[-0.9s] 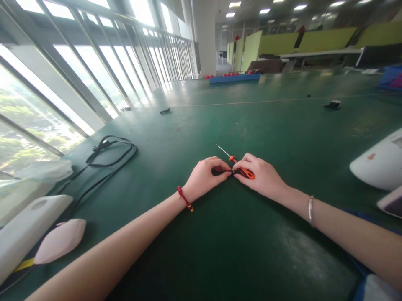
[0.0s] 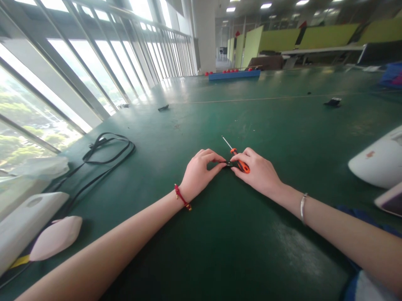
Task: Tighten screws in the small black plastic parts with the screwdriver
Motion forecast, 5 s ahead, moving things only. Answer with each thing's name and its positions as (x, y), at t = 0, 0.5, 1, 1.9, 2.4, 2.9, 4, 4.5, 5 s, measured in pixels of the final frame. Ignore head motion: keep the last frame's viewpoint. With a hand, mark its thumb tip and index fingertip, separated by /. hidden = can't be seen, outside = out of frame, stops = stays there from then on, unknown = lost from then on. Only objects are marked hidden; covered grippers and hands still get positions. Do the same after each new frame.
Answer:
orange and black screwdriver: (237, 156) (236, 159) (240, 154) (243, 154) (243, 154) (243, 155) (244, 155) (253, 161) (289, 139)
small black plastic part: (227, 164) (227, 168) (225, 167) (122, 166) (123, 165) (123, 165) (124, 165) (125, 165) (208, 173)
left hand: (225, 165)/(225, 164) (230, 171)/(229, 169) (225, 170)/(226, 169) (127, 170)/(124, 170) (121, 166)/(118, 166) (122, 168)/(118, 168) (124, 167)/(120, 167) (127, 166)/(123, 168) (213, 174)/(212, 174)
right hand: (235, 169)/(233, 163) (233, 173)/(232, 168) (238, 167)/(234, 163) (243, 163)/(238, 162) (243, 163)/(237, 163) (242, 164)/(238, 163) (242, 164)/(238, 163) (249, 174)/(248, 167) (279, 122)/(285, 136)

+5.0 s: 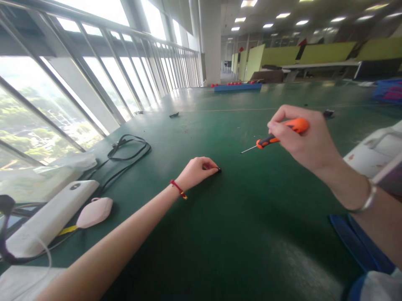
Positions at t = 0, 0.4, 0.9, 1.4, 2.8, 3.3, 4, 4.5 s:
orange and black screwdriver: (275, 138) (259, 138) (252, 145) (253, 146) (253, 146) (251, 144) (253, 147) (255, 146)
small black plastic part: (214, 169) (228, 171) stops
left hand: (219, 170)/(217, 170) (232, 174)/(233, 170) (232, 173)/(234, 173) stops
right hand: (267, 126)/(272, 136) (253, 122)/(259, 136) (247, 130)/(254, 143) (247, 131)/(254, 143) (248, 131)/(256, 144) (247, 134)/(251, 134) (248, 133)/(254, 141) (254, 133)/(256, 133)

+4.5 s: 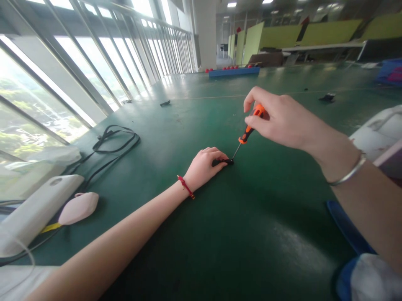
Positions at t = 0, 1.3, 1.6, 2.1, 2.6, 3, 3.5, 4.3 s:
right hand: (247, 117)/(249, 117) (242, 121)/(243, 118) (244, 121)/(240, 115) (246, 120)/(250, 125) (242, 122)/(246, 124) stops

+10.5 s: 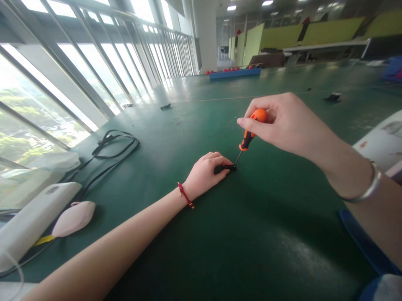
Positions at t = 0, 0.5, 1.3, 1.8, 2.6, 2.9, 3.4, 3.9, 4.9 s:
orange and black screwdriver: (248, 138) (253, 131) (250, 136) (250, 137) (249, 137) (247, 136) (249, 137) (252, 138) (249, 138)
left hand: (227, 170)/(233, 168) (235, 172)/(232, 174) (230, 168)/(232, 167) stops
right hand: (240, 126)/(248, 129) (248, 115)/(255, 125) (246, 119)/(251, 128) (247, 121)/(251, 129) (245, 123)/(249, 129) (243, 122)/(249, 128) (246, 125)/(247, 125) (246, 123)/(250, 130) (247, 127)/(248, 128)

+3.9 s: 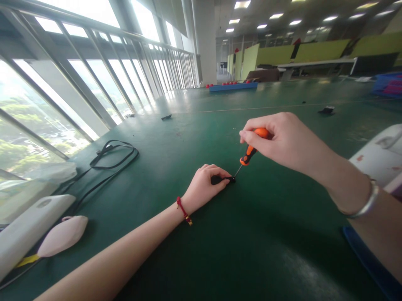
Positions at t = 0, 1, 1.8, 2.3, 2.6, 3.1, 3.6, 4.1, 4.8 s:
orange and black screwdriver: (250, 152) (247, 152) (246, 152) (247, 151) (247, 151) (246, 150) (248, 154) (243, 170) (244, 170)
right hand: (244, 138)/(248, 144) (245, 141)/(246, 142) (243, 142)/(245, 141) (244, 141)/(245, 140) (243, 142)/(244, 141) (241, 144)/(241, 140) (237, 141)/(243, 156) (240, 183)/(239, 177) (241, 185)/(240, 179)

